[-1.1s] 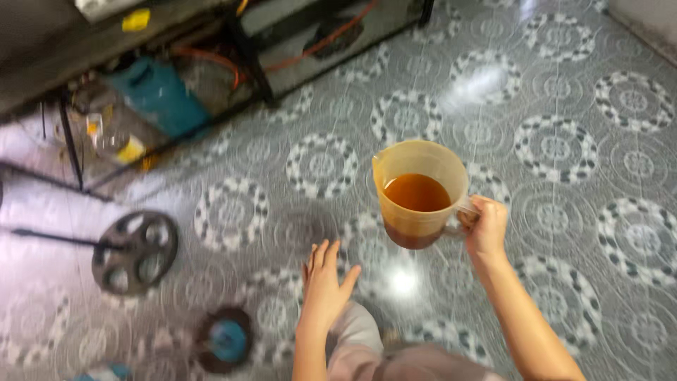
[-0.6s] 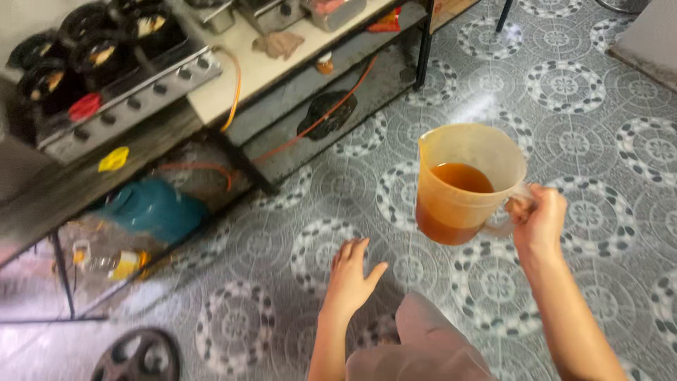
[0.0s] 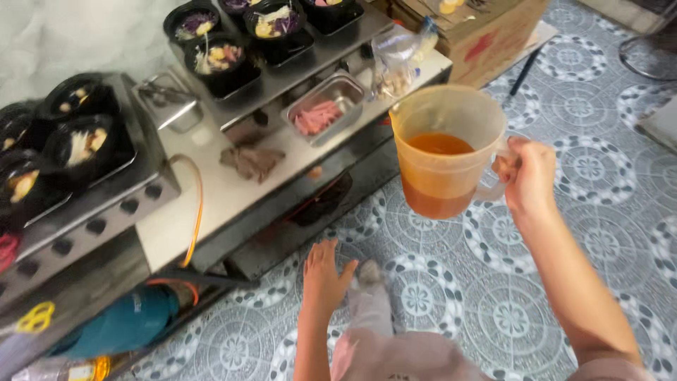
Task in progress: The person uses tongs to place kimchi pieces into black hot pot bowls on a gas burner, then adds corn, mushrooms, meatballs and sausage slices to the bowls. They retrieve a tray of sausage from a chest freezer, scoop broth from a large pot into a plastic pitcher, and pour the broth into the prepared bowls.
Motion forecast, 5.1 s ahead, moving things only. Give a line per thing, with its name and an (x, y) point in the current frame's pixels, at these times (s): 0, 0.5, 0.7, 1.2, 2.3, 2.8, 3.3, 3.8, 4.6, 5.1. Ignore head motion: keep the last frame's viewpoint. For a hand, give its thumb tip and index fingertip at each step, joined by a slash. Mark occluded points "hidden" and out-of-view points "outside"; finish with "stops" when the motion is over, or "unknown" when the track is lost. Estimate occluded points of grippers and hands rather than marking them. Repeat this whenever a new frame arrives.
translucent plastic pitcher: (444, 152) (417, 3) outside outside outside outside outside outside outside outside
left hand: (355, 261)/(333, 236) (362, 111)/(349, 99) (362, 72)/(350, 68) (362, 59)/(352, 58) (359, 48)/(348, 49) (354, 41)/(344, 40) stops
right hand: (515, 139)/(511, 156) outside outside outside outside outside outside outside outside outside

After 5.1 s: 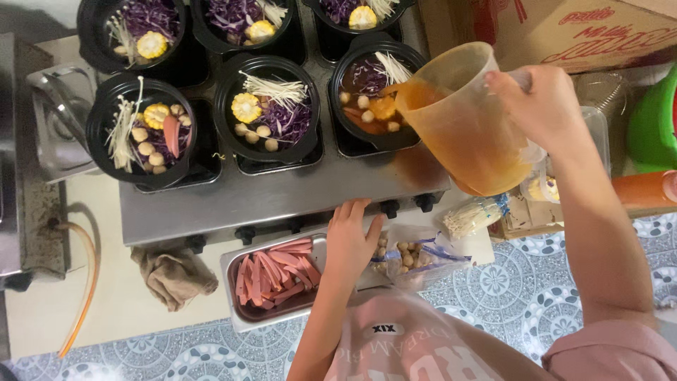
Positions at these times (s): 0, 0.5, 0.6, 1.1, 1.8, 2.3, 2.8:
translucent plastic pitcher: (465, 119) (473, 103) (460, 105) (269, 162) (222, 176) (205, 175) (208, 171)
left hand: (381, 218)/(369, 202) (364, 231)/(349, 216) (348, 240)/(332, 224) (228, 257)/(215, 242) (198, 270)/(188, 252) (184, 265)/(174, 248) (179, 266)/(171, 250)
right hand: (490, 79)/(500, 97) (545, 75)/(545, 105) (539, 82)/(544, 122) (306, 128)/(325, 153) (211, 150)/(242, 154) (183, 147)/(226, 150) (180, 143)/(224, 143)

